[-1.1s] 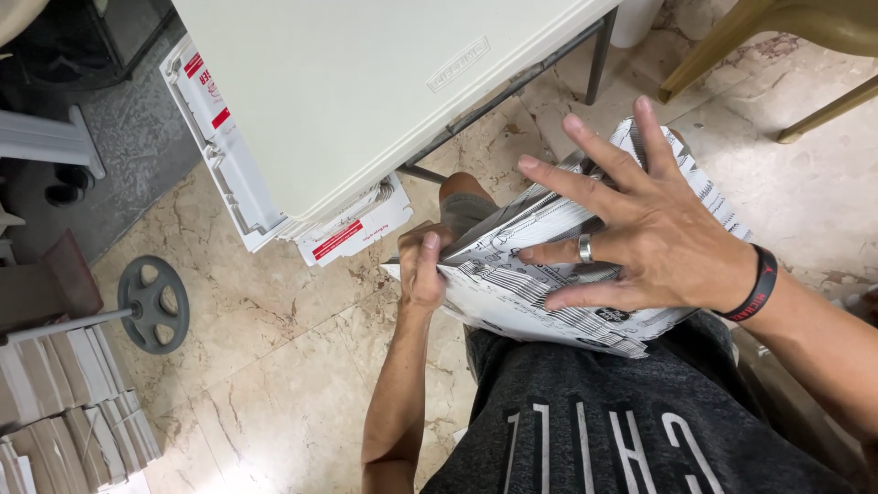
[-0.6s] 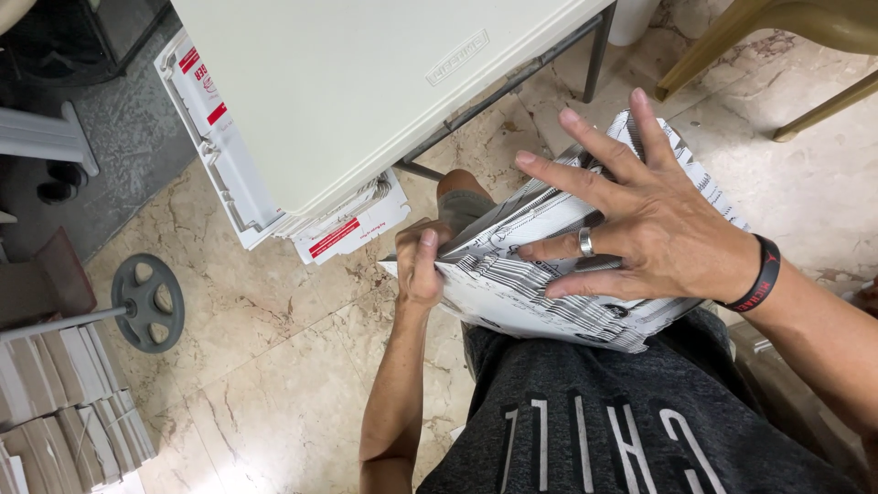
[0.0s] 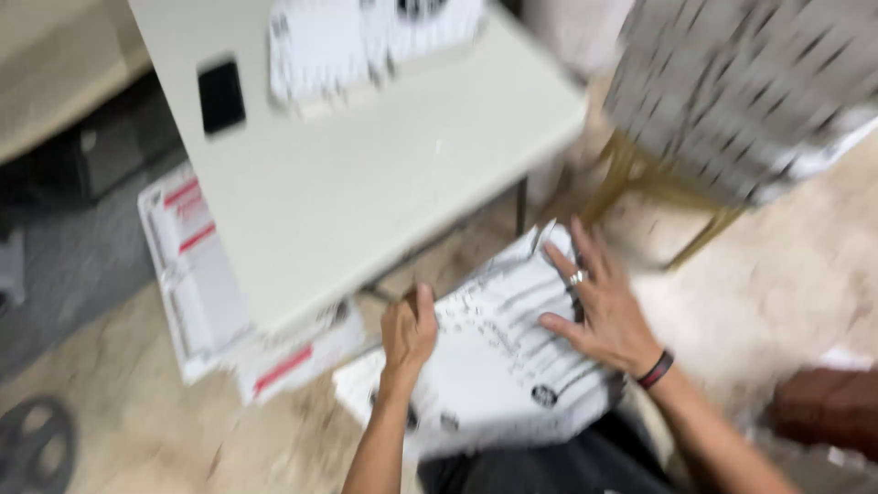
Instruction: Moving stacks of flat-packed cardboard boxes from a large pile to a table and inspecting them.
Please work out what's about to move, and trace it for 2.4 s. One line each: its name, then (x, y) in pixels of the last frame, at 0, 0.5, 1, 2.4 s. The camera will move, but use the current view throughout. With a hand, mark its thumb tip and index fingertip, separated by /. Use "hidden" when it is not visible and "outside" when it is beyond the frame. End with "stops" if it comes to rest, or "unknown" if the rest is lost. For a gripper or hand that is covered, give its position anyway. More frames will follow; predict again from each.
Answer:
stack of white printed flat cardboard boxes: (487, 360) (497, 325) (534, 307) (380, 178)
left hand: (424, 287)/(431, 312) (452, 323)/(436, 288) (420, 359)/(383, 331) outside
right hand: (539, 322)/(543, 257) (583, 301)/(627, 269) (641, 297)/(671, 270) (551, 4)/(538, 54)

